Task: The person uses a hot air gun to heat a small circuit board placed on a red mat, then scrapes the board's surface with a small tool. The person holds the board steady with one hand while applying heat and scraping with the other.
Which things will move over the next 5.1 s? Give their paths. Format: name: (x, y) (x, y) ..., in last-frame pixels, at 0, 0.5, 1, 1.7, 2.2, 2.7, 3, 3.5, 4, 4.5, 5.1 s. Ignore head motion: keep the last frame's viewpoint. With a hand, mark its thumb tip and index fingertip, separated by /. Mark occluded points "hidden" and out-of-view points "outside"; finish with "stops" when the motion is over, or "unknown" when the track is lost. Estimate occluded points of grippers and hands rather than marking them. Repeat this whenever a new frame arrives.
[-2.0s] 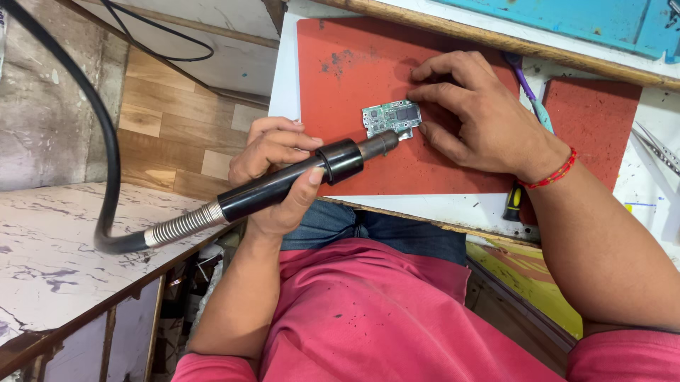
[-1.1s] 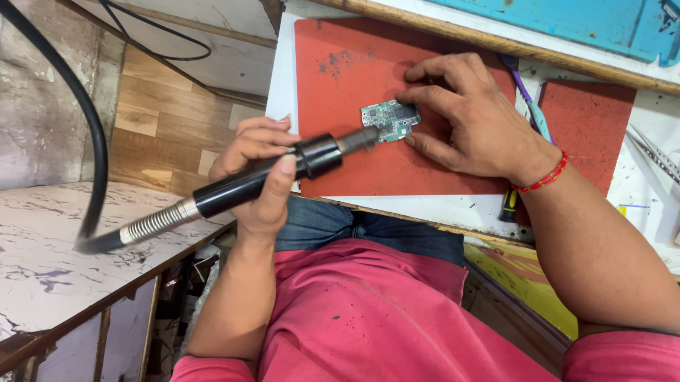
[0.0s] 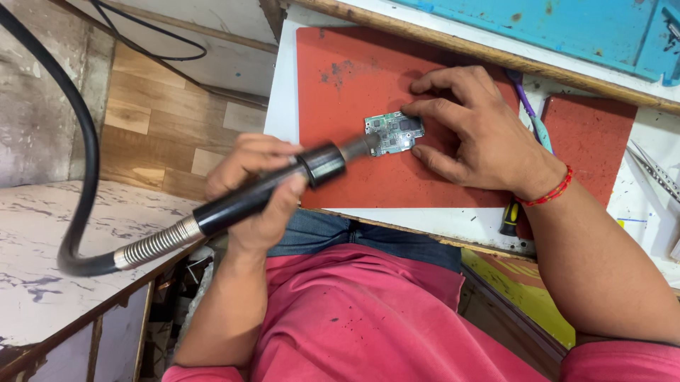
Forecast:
black hot air gun: (255, 196) (241, 196) (248, 199) (255, 208) (265, 193) (248, 183) (254, 185) (278, 186) stops
left hand: (299, 179)/(281, 167) (287, 178)/(270, 168) (291, 169)/(270, 160) (296, 185)/(282, 175) (312, 170)/(293, 160) (298, 161)/(281, 152) (300, 159)/(282, 152) (327, 176)/(306, 162) stops
right hand: (422, 154)/(408, 111) (422, 153)/(410, 110) (420, 153)/(409, 111) (420, 152)/(407, 111) (419, 144)/(410, 109) (422, 135)/(413, 101) stops

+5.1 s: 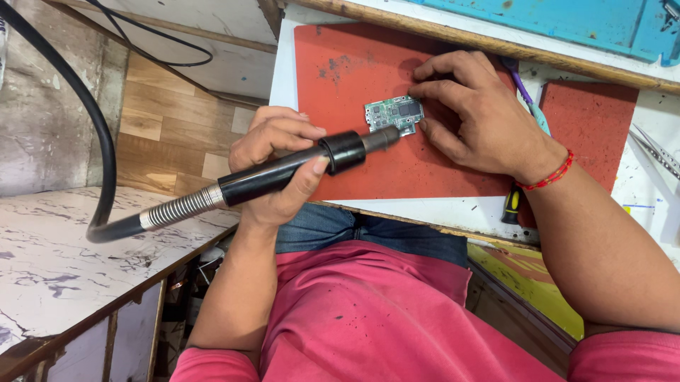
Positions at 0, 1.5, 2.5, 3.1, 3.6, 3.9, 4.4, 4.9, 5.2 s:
black hot air gun: (279, 174) (276, 160) (269, 175) (252, 164) (255, 171) (260, 177) (254, 182) (260, 191) (250, 176)
left hand: (328, 159)/(308, 150) (322, 144)/(303, 130) (308, 152)/(295, 146) (293, 137)/(283, 135) (295, 145)/(282, 144) (302, 153)/(287, 150) (298, 159)/(285, 156) (303, 174)/(292, 164) (291, 150)/(279, 152)
right hand: (428, 124)/(414, 91) (424, 124)/(415, 90) (422, 125)/(412, 90) (412, 146)/(407, 97) (415, 142)/(406, 96) (414, 142)/(405, 95) (422, 141)/(406, 96) stops

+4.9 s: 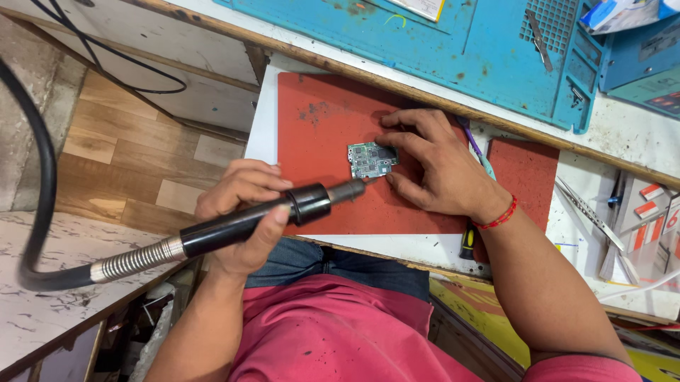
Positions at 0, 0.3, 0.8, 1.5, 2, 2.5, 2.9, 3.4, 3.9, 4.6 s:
black hot air gun: (244, 224) (234, 208) (258, 207) (239, 220) (258, 216) (255, 225) (232, 209) (243, 214) (250, 211) (257, 212)
left hand: (288, 209)/(277, 198) (277, 185)/(263, 185) (305, 191)/(284, 180) (278, 200)/(267, 194) (302, 202)/(286, 194) (297, 213)/(284, 201) (269, 183)/(259, 182) (283, 197)/(269, 190) (292, 198)/(274, 188) (302, 200)/(282, 184)

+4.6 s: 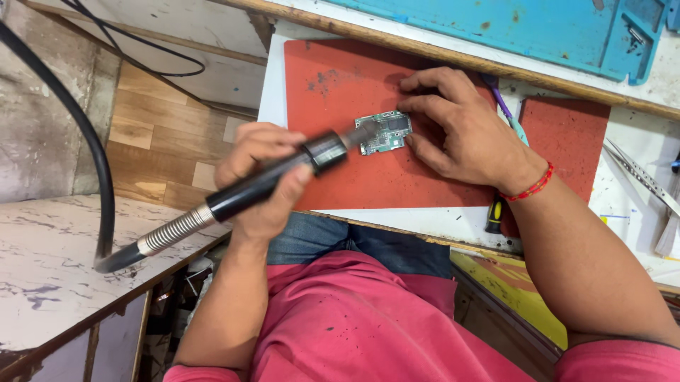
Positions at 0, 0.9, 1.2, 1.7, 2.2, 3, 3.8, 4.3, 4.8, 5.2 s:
black hot air gun: (265, 183) (264, 178) (274, 190) (268, 192) (285, 176) (255, 197) (250, 187) (244, 183) (256, 179) (267, 194)
left hand: (310, 170)/(289, 154) (308, 166)/(288, 153) (322, 182)/(302, 167) (309, 175)/(293, 166) (332, 165)/(308, 153) (299, 179)/(284, 171) (285, 161)/(271, 158) (280, 160)/(270, 156) (298, 158)/(277, 152) (311, 181)/(293, 170)

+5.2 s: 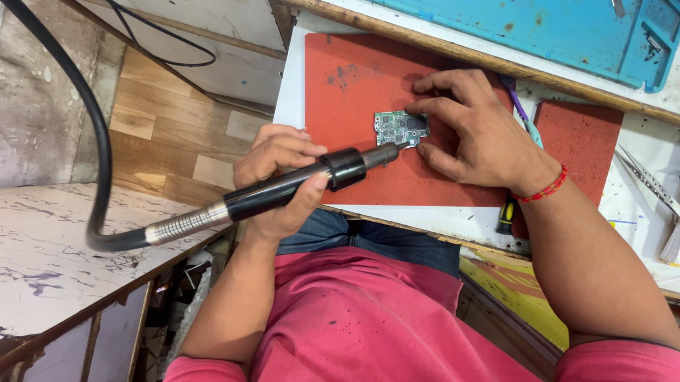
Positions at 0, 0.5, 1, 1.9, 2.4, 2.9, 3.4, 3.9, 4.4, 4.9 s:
black hot air gun: (283, 189) (279, 192) (272, 194) (268, 185) (282, 181) (289, 180) (285, 188) (277, 184) (272, 174) (273, 174)
left hand: (327, 177)/(308, 165) (323, 181)/(308, 169) (314, 174)/(299, 165) (308, 163)/(291, 156) (331, 181)/(311, 158) (339, 178)/(315, 156) (331, 176)/(311, 163) (315, 165)/(298, 157) (314, 153)/(295, 145) (317, 154)/(298, 145)

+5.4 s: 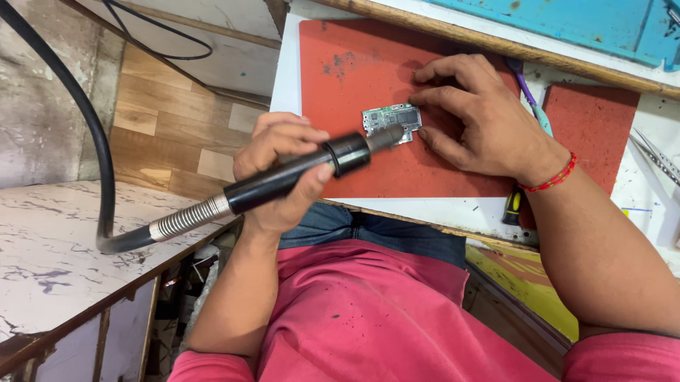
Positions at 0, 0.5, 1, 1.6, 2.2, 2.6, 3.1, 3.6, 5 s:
black hot air gun: (285, 178) (301, 170) (257, 173) (254, 188) (256, 187) (270, 169) (269, 175) (266, 163) (261, 158)
small green circuit board: (391, 123) (392, 125) (393, 125) (392, 123) (391, 123) (391, 125) (410, 100) (410, 103) (409, 116)
left hand: (331, 169)/(310, 152) (352, 164)/(326, 145) (291, 147)/(281, 143) (295, 169)/(281, 160) (297, 168)/(280, 158) (316, 159)/(299, 142) (312, 153)/(297, 142) (310, 143)/(292, 136) (299, 132)/(285, 127)
right hand: (428, 136)/(414, 100) (429, 136)/(415, 98) (429, 136)/(416, 100) (428, 130)/(418, 99) (426, 130)/(415, 97) (423, 137)/(409, 94) (418, 127)/(425, 76) (421, 132)/(423, 83) (433, 137)/(421, 93)

